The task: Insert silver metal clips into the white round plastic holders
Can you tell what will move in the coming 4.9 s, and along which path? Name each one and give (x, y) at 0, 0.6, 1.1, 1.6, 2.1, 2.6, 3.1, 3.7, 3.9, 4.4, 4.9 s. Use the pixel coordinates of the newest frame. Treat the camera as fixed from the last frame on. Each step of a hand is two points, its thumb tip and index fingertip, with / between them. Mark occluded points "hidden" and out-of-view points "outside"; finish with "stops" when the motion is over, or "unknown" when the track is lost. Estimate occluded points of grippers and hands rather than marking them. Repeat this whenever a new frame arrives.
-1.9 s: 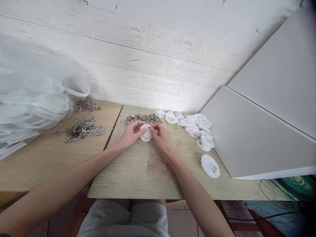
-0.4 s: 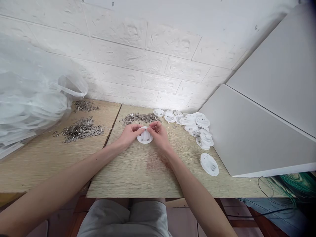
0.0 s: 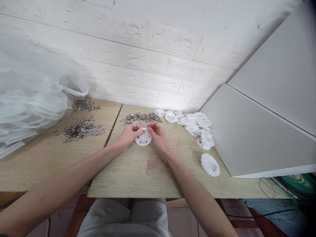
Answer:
white round plastic holder: (144, 137) (150, 129) (142, 128) stops
left hand: (147, 131)/(144, 131) (150, 128)/(152, 122) (142, 119)/(147, 125) (143, 119)/(147, 126) (146, 124)/(147, 131) (143, 120)/(147, 126) (146, 123)/(148, 129) (143, 119)/(147, 126) (141, 118)/(147, 126) (141, 118)/(146, 126) (143, 121)/(145, 131)

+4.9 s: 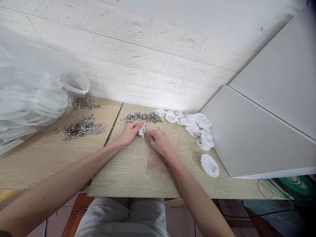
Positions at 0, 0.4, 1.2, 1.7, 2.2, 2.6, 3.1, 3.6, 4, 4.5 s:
thin wooden stick: (148, 134) (149, 134) (150, 131) (152, 128) (154, 128) (149, 127) (149, 126) (150, 125) (150, 124) (146, 128)
left hand: (144, 121)/(145, 130) (143, 118)/(148, 126) (142, 118)/(147, 127) (148, 125)/(150, 127) (146, 125)/(147, 119) (148, 129)/(148, 122) (145, 124)/(146, 125) (142, 123)/(145, 124) (140, 122)/(143, 120) (145, 124)/(148, 125)
right hand: (149, 134)/(145, 139) (148, 133)/(148, 141) (150, 132)/(144, 134) (147, 129)/(148, 131) (152, 129)/(150, 128) (148, 130)/(146, 130) (145, 129)/(143, 130) (145, 129)/(143, 130) (152, 125)/(151, 125) (147, 130)/(146, 130)

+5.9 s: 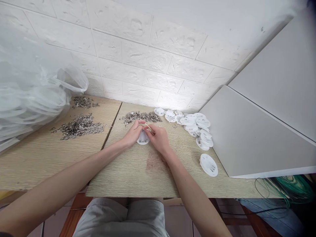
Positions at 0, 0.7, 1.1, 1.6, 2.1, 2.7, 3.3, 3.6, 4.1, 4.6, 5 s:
white round plastic holder: (143, 137) (142, 141) (143, 140) (142, 137) (143, 134) (145, 134) (145, 138) (145, 139) (145, 137) (149, 130) (149, 131)
thin wooden stick: (149, 127) (161, 128) (163, 126) (164, 123) (156, 126) (152, 128) (151, 129) (150, 128) (153, 131) (159, 125) (160, 125)
small silver metal clip: hidden hidden hidden (160, 121) (150, 126) (147, 129) hidden hidden hidden hidden hidden
left hand: (145, 128)/(146, 123) (151, 131)/(152, 132) (152, 131)/(152, 134) (146, 127)/(148, 126) (145, 133)/(145, 124) (147, 126)/(149, 127) (147, 130)/(150, 127) (150, 132)/(149, 126) (146, 129)/(145, 123) (147, 125)/(150, 123) (147, 127)/(150, 124)
right hand: (146, 129)/(145, 129) (159, 131)/(164, 136) (162, 121)/(159, 123) (159, 122)/(158, 124) (151, 126)/(148, 124) (148, 129)/(146, 128) (147, 131)/(146, 133) (147, 132)/(148, 134) (149, 129)/(148, 132) (153, 125)/(157, 132) (152, 126)/(155, 130)

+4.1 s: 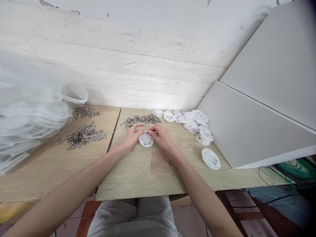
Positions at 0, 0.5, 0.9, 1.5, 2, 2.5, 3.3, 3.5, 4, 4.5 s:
white round plastic holder: (147, 139) (149, 132) (149, 133) (146, 138) (145, 138) (150, 129) (145, 129) (145, 130) (145, 132) (144, 126)
thin wooden stick: (153, 132) (158, 126) (159, 125) (157, 124) (154, 126) (160, 124) (152, 130) stops
left hand: (146, 131)/(145, 125) (147, 127)/(149, 125) (147, 129)/(150, 126) (149, 130)/(149, 132) (149, 133)/(147, 133) (147, 126)/(150, 124) (144, 123)/(144, 125) stops
right hand: (149, 131)/(149, 134) (152, 126)/(157, 133) (152, 128)/(155, 131) (148, 130)/(151, 128) (146, 132)/(149, 131) (155, 124)/(153, 124) (152, 131)/(148, 130) stops

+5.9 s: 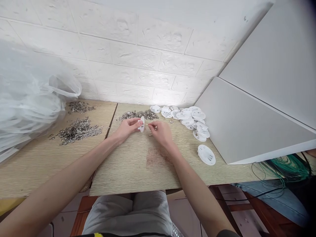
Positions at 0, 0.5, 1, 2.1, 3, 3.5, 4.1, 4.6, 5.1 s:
left hand: (144, 121)/(144, 120) (145, 125)/(144, 121) (144, 121)/(144, 121) (146, 125)/(144, 120) (146, 125)/(146, 117) (142, 125)/(143, 124) (138, 124)/(139, 127) stops
right hand: (150, 125)/(146, 126) (148, 127)/(145, 129) (148, 127)/(145, 129) (147, 128)/(144, 132) (148, 122)/(146, 123) (144, 125)/(145, 125) (145, 125)/(143, 125) (145, 125)/(143, 119) (143, 126)/(143, 124)

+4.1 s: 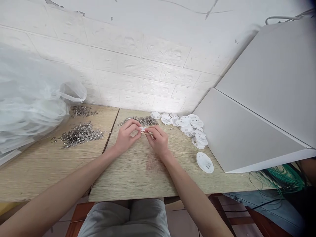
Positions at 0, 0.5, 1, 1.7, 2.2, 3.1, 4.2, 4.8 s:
white round plastic holder: (142, 130) (144, 129) (144, 130) (138, 141) (137, 145) (137, 148) stops
thin wooden stick: (147, 132) (148, 131) (148, 132) (143, 129) (140, 136) (162, 123) (145, 132) (143, 131)
small silver metal clip: hidden hidden hidden hidden hidden (157, 126) (140, 134) (140, 133)
left hand: (140, 130)/(141, 132) (140, 130)/(142, 131) (140, 131)/(142, 132) (140, 136)/(140, 136) (138, 143)/(133, 143) (138, 136)/(136, 138) (143, 135)/(142, 136) (141, 133)/(139, 135)
right hand: (147, 131)/(144, 131) (146, 131)/(145, 125) (144, 132)/(144, 130) (142, 136)/(145, 139) (142, 143)/(146, 144) (159, 121)/(156, 129) (142, 133)/(140, 132) (141, 133)/(139, 132)

